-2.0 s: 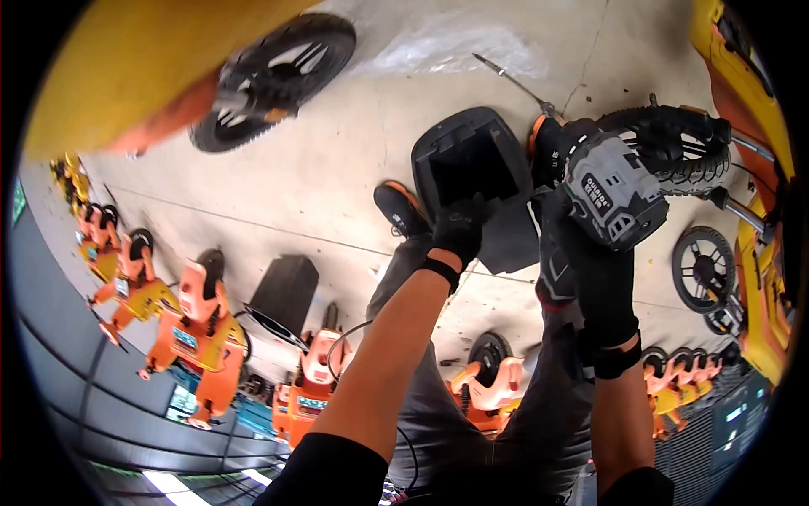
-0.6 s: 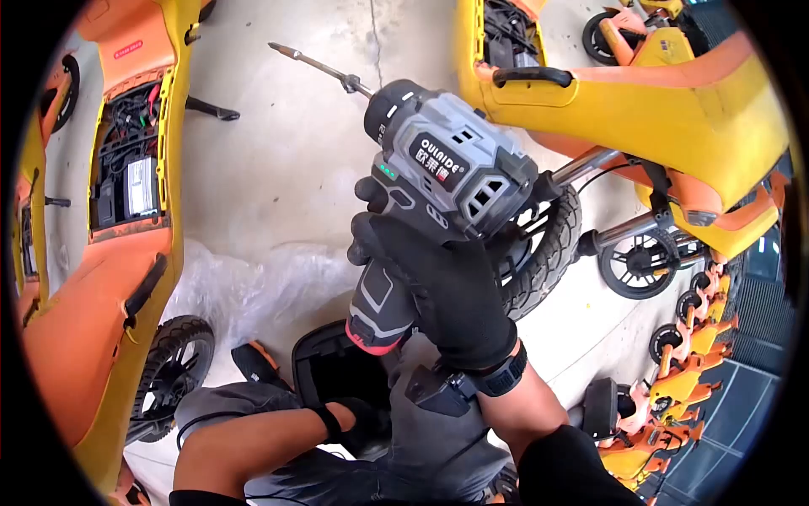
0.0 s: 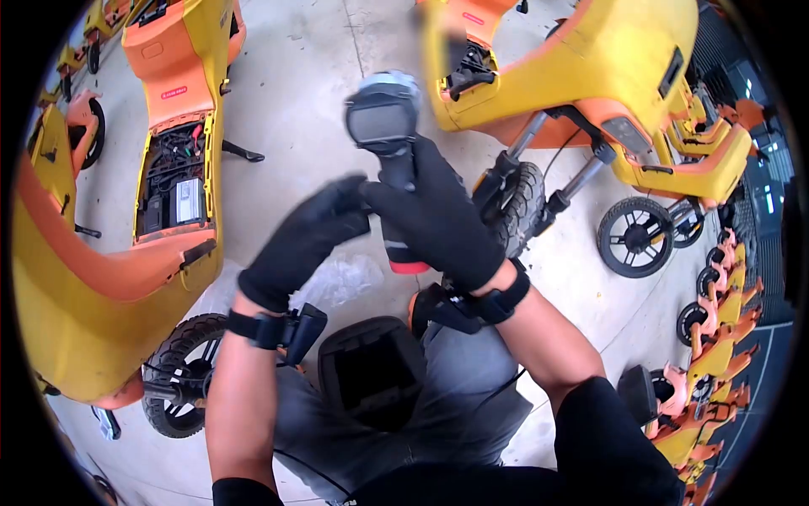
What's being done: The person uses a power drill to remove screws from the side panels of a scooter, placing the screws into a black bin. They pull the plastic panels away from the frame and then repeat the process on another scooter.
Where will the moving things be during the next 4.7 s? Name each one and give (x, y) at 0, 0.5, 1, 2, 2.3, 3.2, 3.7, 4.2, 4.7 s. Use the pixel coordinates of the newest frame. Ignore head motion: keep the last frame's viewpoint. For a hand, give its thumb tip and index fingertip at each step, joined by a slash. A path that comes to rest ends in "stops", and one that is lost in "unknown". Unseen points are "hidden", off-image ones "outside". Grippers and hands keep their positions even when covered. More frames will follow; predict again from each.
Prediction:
gray cordless power drill: (389, 145) (286, 214) (290, 223) (338, 143) (351, 133) (356, 126) (363, 125) (364, 137) (364, 144)
black scooter front wheel with fork: (508, 215) (501, 230) (513, 237) (508, 227) stops
left hand: (365, 229)/(368, 190) (318, 211)/(329, 182) (321, 226)/(328, 209) (365, 157)/(377, 147) (365, 157)/(376, 145) (359, 146)/(362, 133) (358, 141)/(360, 125) (374, 155)/(382, 148) (367, 138)/(388, 152)
right hand: (374, 187)/(391, 151) (491, 243)/(544, 219) (546, 278)/(557, 248) (467, 125)/(448, 123) (462, 113)/(447, 106) (457, 103)/(442, 99) (460, 103)/(447, 99) (458, 104)/(444, 101) (459, 103)/(443, 104)

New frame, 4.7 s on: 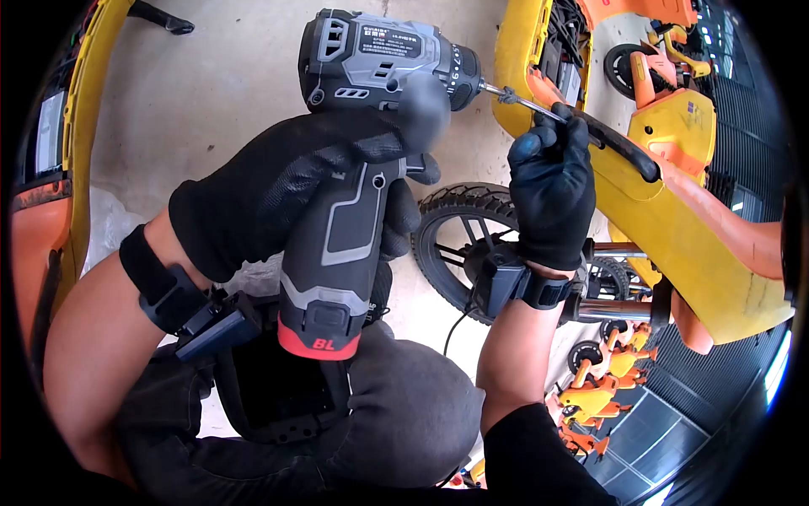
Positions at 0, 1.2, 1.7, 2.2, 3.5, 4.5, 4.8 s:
gray cordless power drill: (373, 120) (393, 87) (399, 72) (400, 69) (525, 71) (390, 52) (390, 53)
left hand: (391, 117)/(422, 166) (400, 136)/(436, 120) (384, 142)/(409, 117) (401, 127)/(418, 113) (343, 118)/(385, 52) (370, 114)/(389, 57) (371, 115)/(387, 54)
right hand: (586, 129)/(559, 106) (603, 344)/(607, 329) (630, 278)/(619, 290) (628, 278)/(618, 294) (628, 280)/(618, 277) (628, 277)/(619, 290) (628, 278)/(619, 288)

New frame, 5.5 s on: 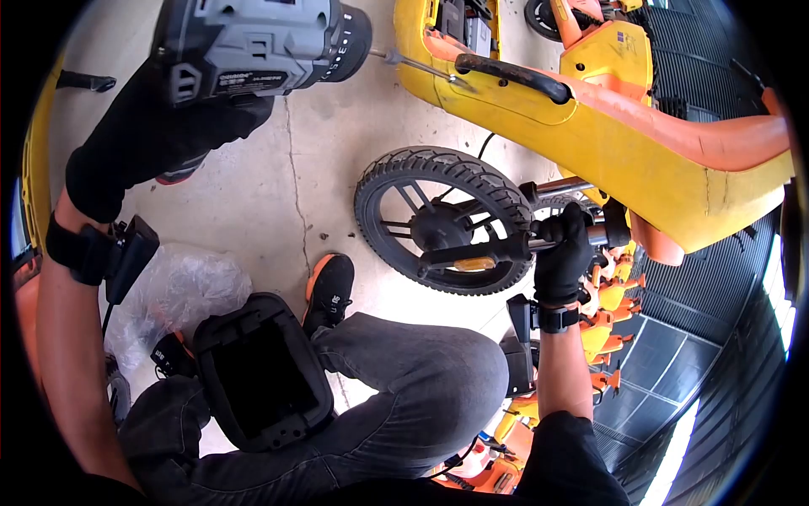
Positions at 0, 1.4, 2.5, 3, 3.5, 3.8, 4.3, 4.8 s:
gray cordless power drill: (253, 66) (599, 340) (543, 306) (597, 308) (584, 299) (566, 316) (573, 307) (580, 290)
left hand: (246, 117)/(251, 72) (580, 429)/(588, 363) (469, 328)/(439, 258) (475, 321)/(444, 261) (476, 305)/(438, 235) (505, 330)/(459, 243) (479, 328)/(437, 248) (487, 339)/(443, 257)
right hand: (576, 206)/(567, 220) (561, 366)/(565, 346) (506, 329)/(542, 310) (574, 314)/(564, 305) (542, 334)/(560, 313) (538, 343)/(563, 319) (556, 311)/(545, 298) (532, 322)/(542, 303)

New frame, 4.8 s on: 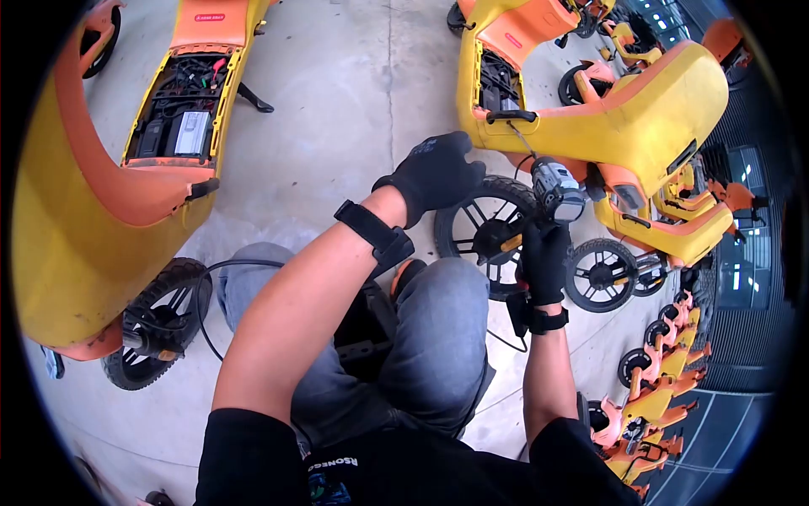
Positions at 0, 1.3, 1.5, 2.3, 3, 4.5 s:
gray cordless power drill: (555, 200) (508, 260) (469, 259) (451, 262) hidden (401, 234)
left hand: (479, 167)/(463, 149) (472, 143)/(472, 142) (497, 133)/(497, 131) (492, 122)/(490, 132) (393, 205)/(400, 202) (207, 223)/(193, 213)
right hand: (530, 222)/(537, 216) (494, 278)/(496, 274) (470, 279)/(474, 266) (460, 280)/(464, 273) (464, 278)/(464, 269) (389, 255)/(379, 242)

